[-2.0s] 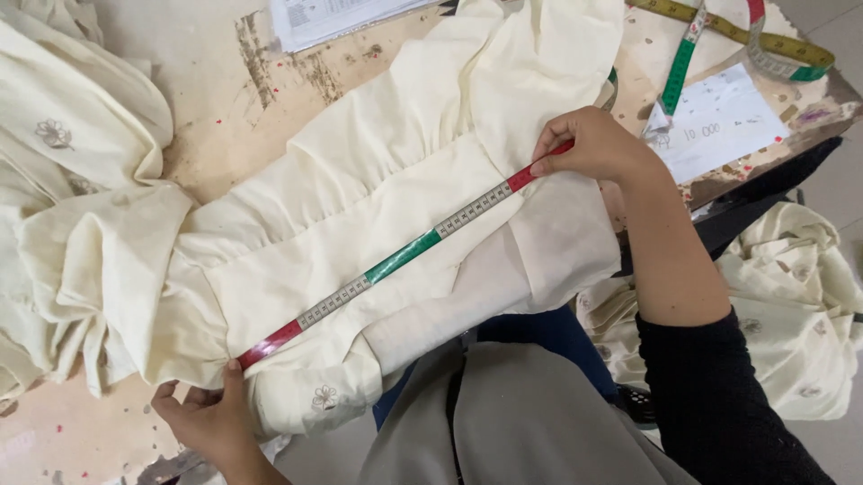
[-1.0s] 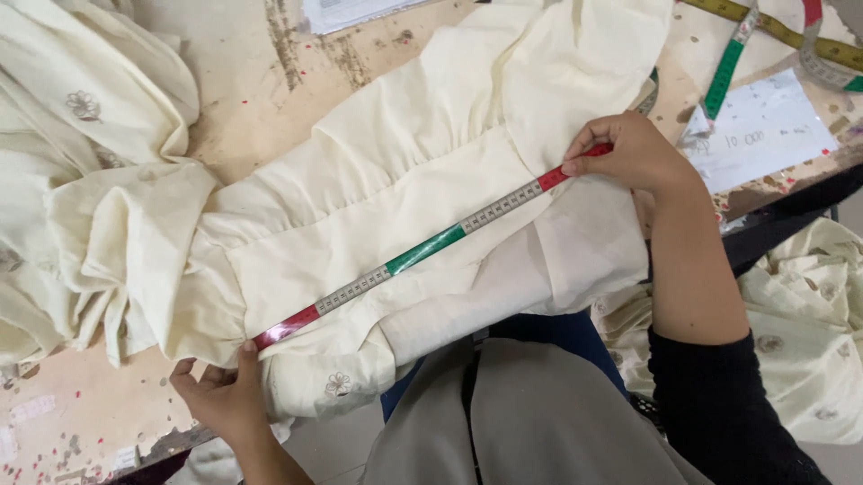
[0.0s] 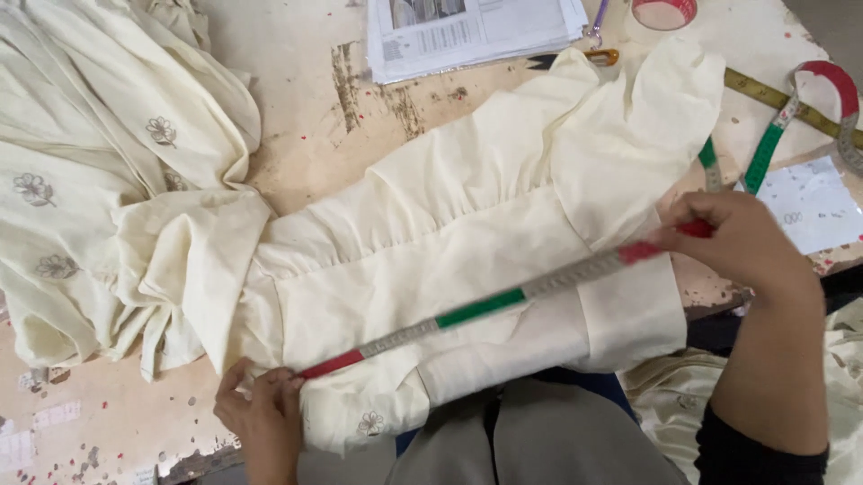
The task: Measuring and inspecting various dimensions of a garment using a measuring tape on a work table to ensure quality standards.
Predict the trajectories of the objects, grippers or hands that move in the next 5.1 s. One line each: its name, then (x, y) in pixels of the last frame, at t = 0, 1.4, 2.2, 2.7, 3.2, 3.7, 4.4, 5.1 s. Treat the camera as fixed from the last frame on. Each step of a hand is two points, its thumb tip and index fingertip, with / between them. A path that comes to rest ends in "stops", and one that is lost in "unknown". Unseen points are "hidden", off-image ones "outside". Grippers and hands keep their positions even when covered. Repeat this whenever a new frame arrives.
cream embroidered long-sleeved dress: (445, 269) (302, 251) (359, 322) (351, 310) (319, 308) (345, 320) (322, 319) (328, 315)
multicolored measuring tape: (481, 307) (717, 287) (737, 236) (709, 233) (721, 239) (741, 228) (693, 250) (725, 255)
left hand: (297, 380)/(286, 375) (17, 295)/outside (352, 204)/(333, 189) (358, 229)/(339, 207) (413, 236)/(408, 242) (454, 220)/(448, 222) (407, 247)/(399, 243) (429, 250)/(412, 231)
right hand: (653, 238)/(667, 244) (647, 90)/(694, 84) (360, 244)/(354, 206) (456, 158)/(453, 138) (380, 306)/(364, 285) (380, 313)/(373, 304) (392, 296)/(375, 290) (415, 198)/(432, 194)

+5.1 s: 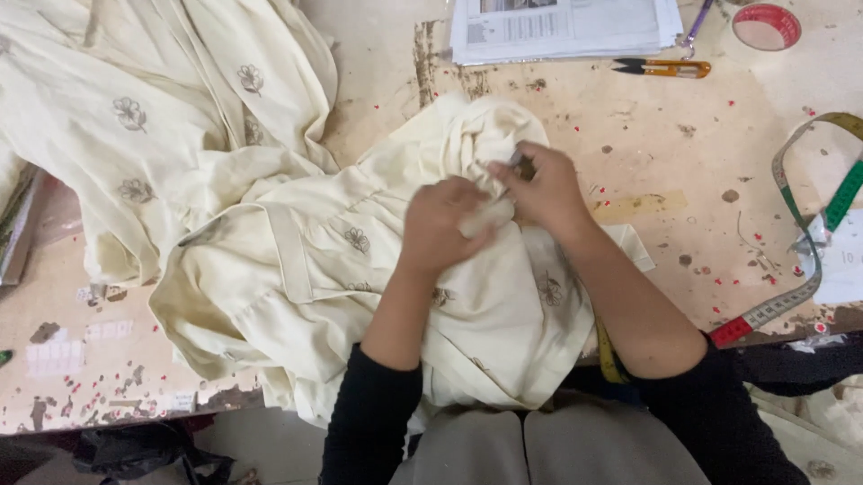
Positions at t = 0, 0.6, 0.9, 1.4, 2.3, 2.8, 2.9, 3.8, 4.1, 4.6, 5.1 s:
multicolored measuring tape: (812, 269) (821, 258) (814, 247) (806, 240) (818, 251) (839, 245) (833, 242) (850, 243) (822, 250) (827, 240) (816, 239)
left hand: (501, 223)/(486, 202) (464, 178)/(433, 161) (415, 170)/(402, 151) (401, 147)/(395, 156) (449, 191)/(442, 186) (441, 174)/(453, 202) (444, 178)/(449, 175) (443, 178)/(429, 165) (467, 184)/(462, 196) (436, 175)/(447, 173) (445, 205)/(450, 169)
right hand: (492, 172)/(508, 171) (525, 158)/(510, 138) (452, 226)/(462, 197) (473, 191)/(472, 190) (488, 173)/(486, 169) (472, 210)/(475, 174) (476, 201)/(470, 184) (484, 196)/(482, 179) (517, 151)/(511, 163) (462, 223)/(490, 187) (490, 181)/(479, 176)

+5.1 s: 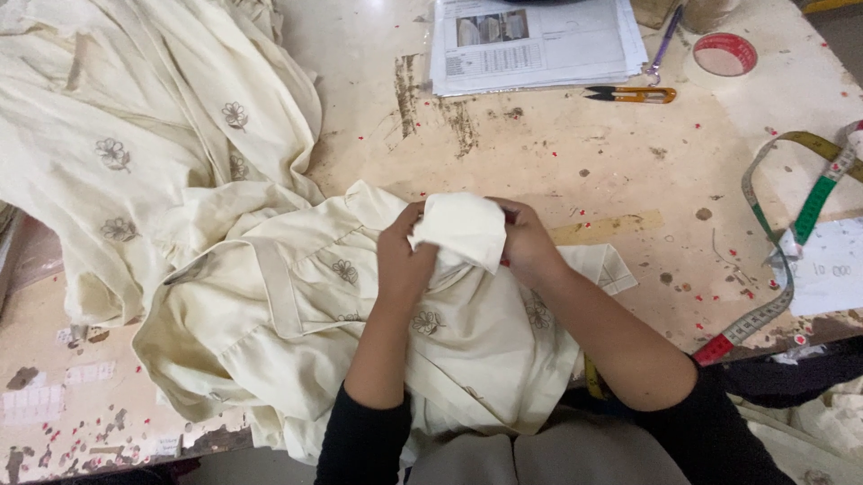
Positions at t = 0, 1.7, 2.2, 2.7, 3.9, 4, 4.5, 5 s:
cream embroidered long-sleeved dress: (371, 310) (382, 309) (395, 314) (391, 380) (312, 354) (318, 344) (368, 341) (358, 371)
multicolored measuring tape: (782, 263) (798, 227) (838, 213) hidden (767, 248) (765, 248) outside outside
left hand: (430, 240)/(433, 204) (430, 251)/(414, 211) (429, 246)/(407, 209) (367, 311)/(371, 285) (14, 304)/(8, 281) (51, 289)/(29, 281) (316, 285)/(300, 248) (290, 297)/(297, 274)
right hand: (473, 214)/(462, 209) (641, 150)/(650, 146) (770, 199)/(792, 180) unknown

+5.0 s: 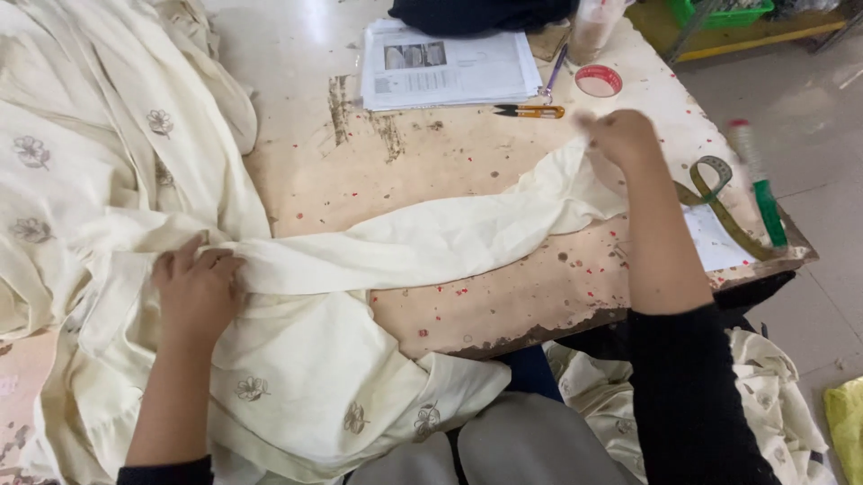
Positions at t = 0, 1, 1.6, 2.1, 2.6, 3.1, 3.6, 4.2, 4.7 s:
cream embroidered long-sleeved dress: (297, 344) (300, 352) (301, 338) (311, 333) (316, 332) (323, 342) (325, 333) (328, 332) (335, 327)
multicolored measuring tape: (748, 216) hidden hidden (723, 226) (768, 219) hidden hidden (739, 198) (650, 191)
left hand: (228, 283)/(235, 260) (190, 273)/(201, 259) (136, 264)/(127, 247) (147, 260)/(142, 245) (258, 266)/(262, 242) (279, 258)/(278, 244) (264, 233)/(269, 238) (282, 234)/(283, 229) (283, 235)/(286, 229)
right hand: (581, 125)/(603, 140) (650, 143)/(641, 152) unknown

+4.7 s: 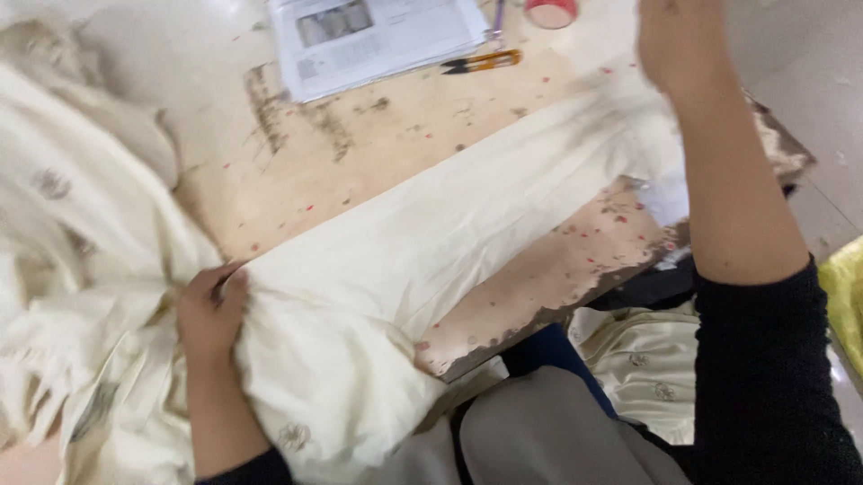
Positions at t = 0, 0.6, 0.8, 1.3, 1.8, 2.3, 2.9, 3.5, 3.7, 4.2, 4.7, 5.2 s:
cream embroidered long-sleeved dress: (324, 357) (308, 360) (310, 360) (304, 363) (306, 360) (309, 359) (311, 363) (314, 366) (306, 363) (315, 357) (316, 353) (320, 359)
multicolored measuring tape: (636, 132) (471, 166) (450, 179) (423, 198) (478, 164) (482, 159) (506, 153) (409, 189) (441, 174) (448, 182) stops
left hand: (236, 275)/(238, 266) (231, 282)/(231, 274) (229, 286)/(228, 275) (212, 289)/(219, 277) (231, 287)/(228, 273) (232, 282)/(229, 272) (239, 282)/(234, 275) (242, 280)/(239, 274) (240, 275)/(235, 270) (244, 279)/(237, 276) stops
right hand: (628, 6)/(632, 17) (229, 264)/(210, 256) (236, 273)/(234, 257) (236, 287)/(240, 281) (239, 284)/(243, 276) (244, 280)/(243, 273) (256, 276)/(246, 272) (455, 162)/(466, 155) (640, 63)/(645, 58) (638, 88)/(646, 76) stops

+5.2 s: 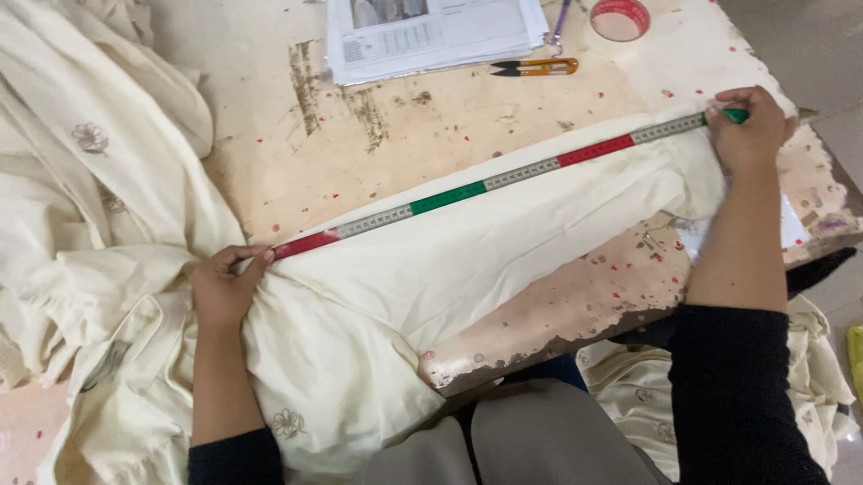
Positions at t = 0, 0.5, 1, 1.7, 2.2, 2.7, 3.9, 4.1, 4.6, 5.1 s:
cream embroidered long-sleeved dress: (330, 344) (329, 345) (329, 345) (307, 358) (310, 340) (281, 404) (280, 407) (283, 403) (296, 388) (292, 379)
multicolored measuring tape: (485, 186) (486, 184) (485, 184) (526, 236) (787, 258) hidden (420, 390) (426, 381) (434, 353) (425, 350)
left hand: (268, 253)/(264, 249) (269, 252)/(262, 251) (267, 254)/(262, 251) (368, 259)/(371, 249) (384, 378)/(371, 363) (442, 410)/(445, 394) (406, 371)/(412, 354) (421, 389)/(416, 360) (361, 376)/(359, 361) (356, 389)/(358, 383)
right hand: (709, 111)/(721, 103) (711, 111)/(721, 104) (707, 108)/(717, 106) (532, 270)/(542, 188) (674, 139)/(723, 146) (486, 366)/(489, 345) (432, 394)/(433, 385) (430, 389)/(432, 375) (473, 335)/(458, 295) (460, 327)/(461, 311)

